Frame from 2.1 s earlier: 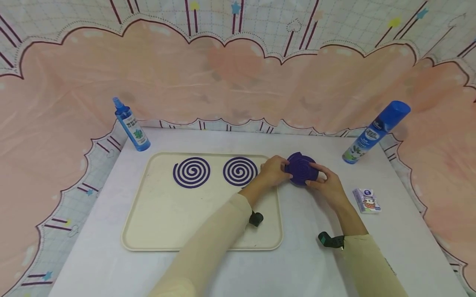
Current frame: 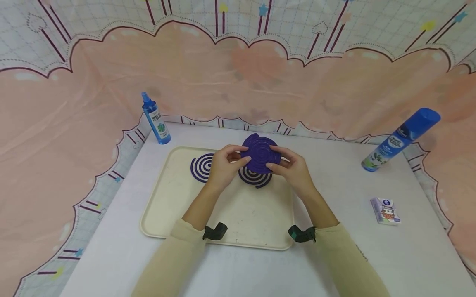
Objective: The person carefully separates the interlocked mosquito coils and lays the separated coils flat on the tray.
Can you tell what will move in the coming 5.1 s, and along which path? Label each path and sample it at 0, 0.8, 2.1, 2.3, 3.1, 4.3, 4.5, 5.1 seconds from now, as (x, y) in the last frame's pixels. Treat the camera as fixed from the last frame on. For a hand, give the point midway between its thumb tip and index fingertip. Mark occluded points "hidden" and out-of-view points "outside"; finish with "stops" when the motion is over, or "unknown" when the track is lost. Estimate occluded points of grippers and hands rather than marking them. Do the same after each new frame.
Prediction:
purple spiral mosquito coil: (260, 153) (252, 163) (258, 169) (255, 169) (255, 165) (256, 170) stops
purple spiral mosquito coil: (260, 153) (252, 163) (258, 169) (255, 169) (255, 165) (257, 172) stops
left hand: (244, 154) (232, 163) (238, 170) (235, 168) (232, 165) (235, 169) stops
right hand: (264, 156) (261, 163) (267, 162) (266, 165) (266, 165) (268, 168) stops

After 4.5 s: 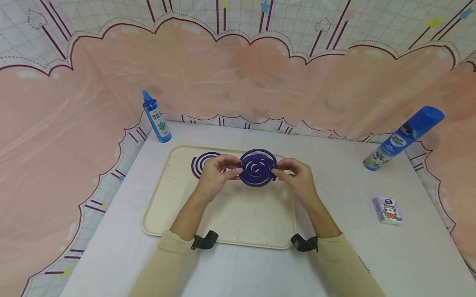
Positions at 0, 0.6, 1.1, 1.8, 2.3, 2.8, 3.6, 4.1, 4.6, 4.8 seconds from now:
purple spiral mosquito coil: (257, 168) (256, 170) (257, 170) (258, 169) (258, 167) (258, 166) (256, 168) (258, 163) (244, 162) (237, 164)
purple spiral mosquito coil: (258, 171) (257, 172) (258, 173) (259, 172) (259, 171) (260, 171) (259, 171) (261, 168) (269, 170) (275, 175)
left hand: (236, 167) (236, 168) (236, 169) (237, 170) (236, 169) (235, 168) (236, 169) (234, 167) (221, 166) (214, 168)
right hand: (270, 168) (269, 170) (269, 171) (270, 170) (271, 171) (271, 171) (270, 172) (272, 170) (280, 173) (283, 178)

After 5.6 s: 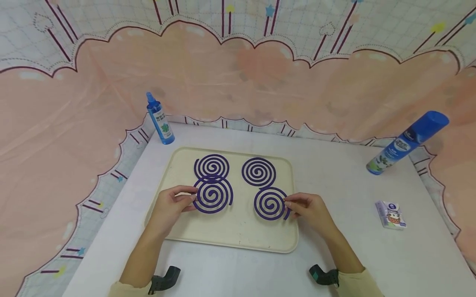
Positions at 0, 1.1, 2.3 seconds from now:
purple spiral mosquito coil: (213, 195) (209, 204) (207, 206)
purple spiral mosquito coil: (271, 204) (264, 207) (264, 211)
left hand: (191, 193) (187, 202) (189, 207)
right hand: (281, 203) (271, 206) (271, 209)

